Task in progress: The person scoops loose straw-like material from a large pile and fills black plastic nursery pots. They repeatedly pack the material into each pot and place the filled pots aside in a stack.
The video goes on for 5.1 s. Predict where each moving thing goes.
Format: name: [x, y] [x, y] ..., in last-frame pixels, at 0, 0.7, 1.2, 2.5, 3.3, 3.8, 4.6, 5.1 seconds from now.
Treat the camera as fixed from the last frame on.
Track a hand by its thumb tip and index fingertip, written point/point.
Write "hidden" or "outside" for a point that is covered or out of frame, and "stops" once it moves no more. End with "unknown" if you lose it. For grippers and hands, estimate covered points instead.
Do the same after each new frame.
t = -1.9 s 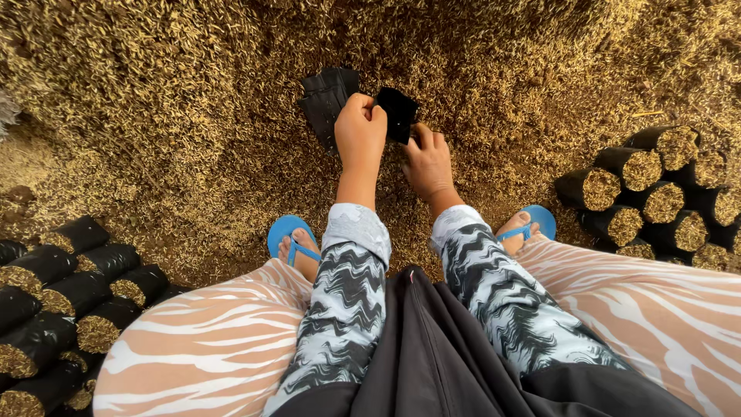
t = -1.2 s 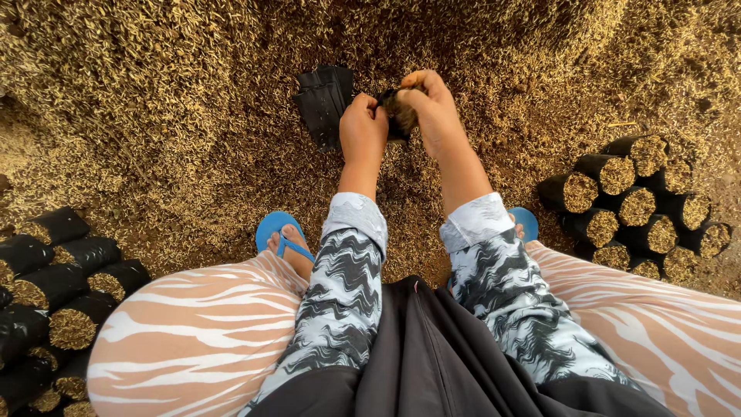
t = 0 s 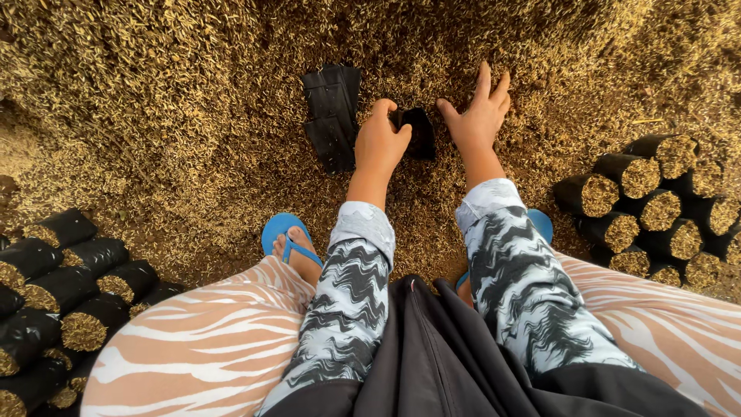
left hand: [408, 126]/[393, 110] [404, 138]/[397, 138] [406, 137]/[399, 143] [406, 138]/[401, 144] [402, 126]/[397, 137] [393, 112]/[392, 121] [399, 123]/[389, 135] [398, 118]/[391, 134]
right hand: [444, 104]/[485, 68] [434, 114]/[431, 99] [426, 139]/[440, 132] [429, 128]/[424, 122] [503, 70]/[528, 55] [426, 134]/[443, 111] [428, 114]/[427, 109] [432, 132]/[440, 118]

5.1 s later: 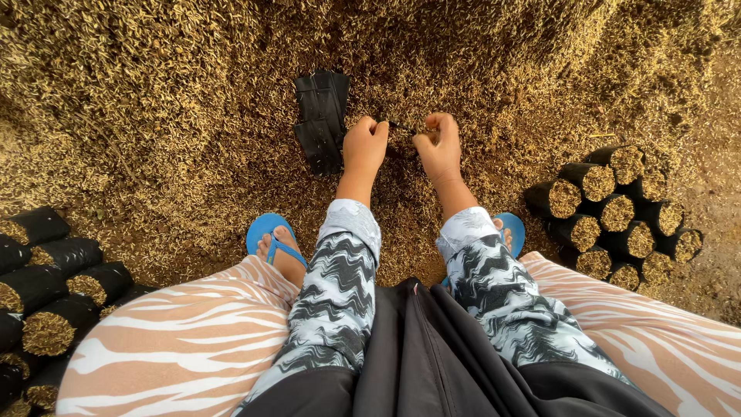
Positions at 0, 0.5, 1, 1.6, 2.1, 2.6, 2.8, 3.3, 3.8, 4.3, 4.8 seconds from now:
black plastic nursery pot: [401, 139] [404, 136] [415, 133] [410, 138] [411, 139] [419, 144] [420, 144] [408, 146] stops
left hand: [384, 123]/[377, 138] [385, 130]/[380, 143] [404, 134]/[399, 142] [398, 132]/[395, 133] [400, 134]/[396, 136] [405, 130]/[398, 121] [407, 128]/[406, 122] [398, 154]/[385, 151] [400, 131]/[400, 132] [396, 127]/[395, 129] [395, 124]/[391, 126]
right hand: [416, 138]/[424, 126] [426, 128]/[425, 120] [420, 164]/[412, 139] [416, 160]/[409, 140] [410, 170]/[403, 145] [436, 138]/[446, 139] [423, 149]/[437, 153] [432, 139]/[432, 130] [415, 171]/[409, 143] [412, 168]/[412, 157] [406, 183]/[429, 153]

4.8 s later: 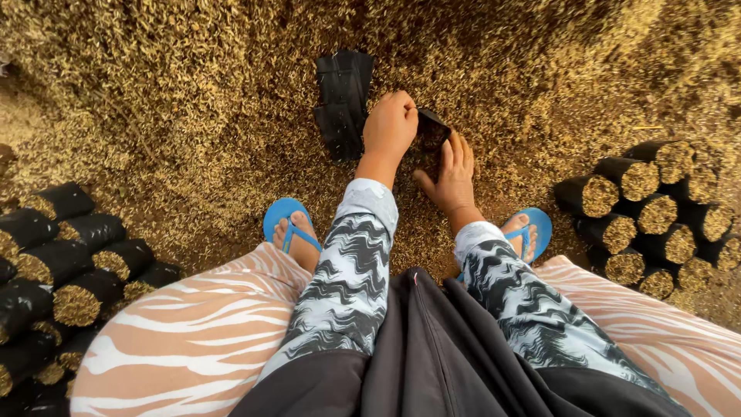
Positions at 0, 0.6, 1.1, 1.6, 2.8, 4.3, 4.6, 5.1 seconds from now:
black plastic nursery pot: [430, 132] [420, 129] [418, 130] [410, 132] [424, 135] stops
left hand: [412, 109]/[409, 111] [416, 149]/[397, 146] [409, 146]/[396, 146] [410, 142]/[394, 145] [403, 146]/[398, 153] [404, 139]/[399, 143] stops
right hand: [422, 171]/[447, 140] [461, 113]/[461, 99] [443, 123]/[428, 117] [430, 131]/[415, 121] [438, 161]/[449, 143] [437, 147]/[422, 124] [432, 168]/[461, 142] [444, 159]/[447, 144]

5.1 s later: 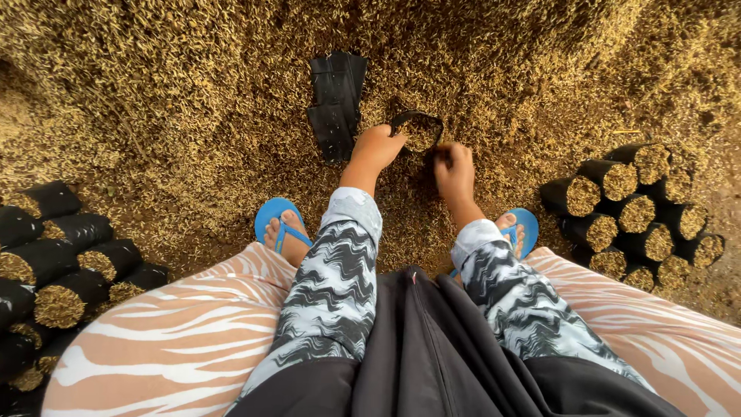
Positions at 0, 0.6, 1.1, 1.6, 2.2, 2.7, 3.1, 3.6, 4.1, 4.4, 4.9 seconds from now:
left hand: [402, 137]/[393, 146] [404, 145]/[397, 150] [403, 146]/[392, 142] [403, 126]/[396, 118] [410, 149]/[381, 120] [407, 143]/[391, 123] [419, 156]/[388, 115] [413, 150]/[385, 115] [404, 153]/[401, 165] [393, 155]/[392, 161] [393, 156]/[389, 166]
right hand: [438, 159]/[441, 145] [431, 132]/[426, 121] [429, 152]/[417, 135] [423, 122]/[426, 116] [421, 143]/[437, 127] [420, 141]/[438, 125] [432, 169]/[461, 157] [438, 156]/[440, 151] [422, 130]/[417, 120] [419, 158]/[407, 127] [414, 168]/[401, 134]

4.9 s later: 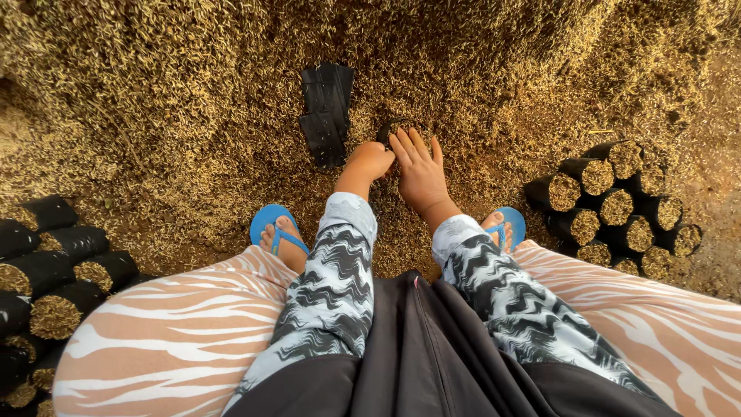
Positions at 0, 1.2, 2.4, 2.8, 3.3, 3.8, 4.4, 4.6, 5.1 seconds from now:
black plastic nursery pot: [398, 139] [400, 130] [403, 133] [401, 132] [415, 132] [610, 143] [622, 174] [623, 174] [650, 179]
left hand: [387, 156]/[383, 167] [398, 123]/[389, 122] [391, 136]/[376, 147] [389, 139]/[380, 147] [404, 133]/[398, 141] [495, 136]/[484, 140] [476, 134]/[468, 138] [477, 134]/[469, 136] [468, 130]/[461, 135]
right hand: [408, 167]/[394, 134] [407, 124]/[413, 118] [418, 163]/[421, 152] [420, 130]/[415, 116] [408, 156]/[416, 112] [592, 153]/[633, 125] [604, 180]/[644, 164] [609, 180]/[647, 166] [624, 148]/[676, 129]

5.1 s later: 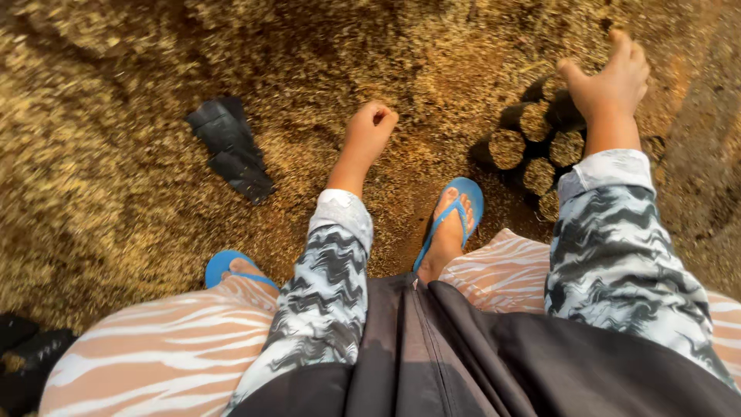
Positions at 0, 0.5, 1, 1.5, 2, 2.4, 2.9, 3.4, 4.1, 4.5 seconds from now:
black plastic nursery pot: [241, 174] [241, 174] [219, 169] [264, 161] [314, 189] [331, 184] [345, 190] [351, 198] [344, 154] [335, 152]
left hand: [396, 112]/[392, 118] [275, 142]/[278, 149] [259, 157]/[251, 160] [290, 155]/[288, 157] [307, 155]/[311, 163] [315, 154]/[311, 155] [337, 184]/[317, 159] [325, 182]/[318, 180] [325, 149]/[321, 148] [310, 147]/[308, 149]
right hand: [567, 73]/[614, 36] [326, 110]/[325, 99] [279, 142]/[277, 132] [292, 148]/[294, 150] [324, 166]/[326, 161] [339, 162]/[346, 146] [371, 148]/[371, 138] [375, 165]/[378, 148] [366, 142]/[355, 137] [365, 124]/[373, 119]

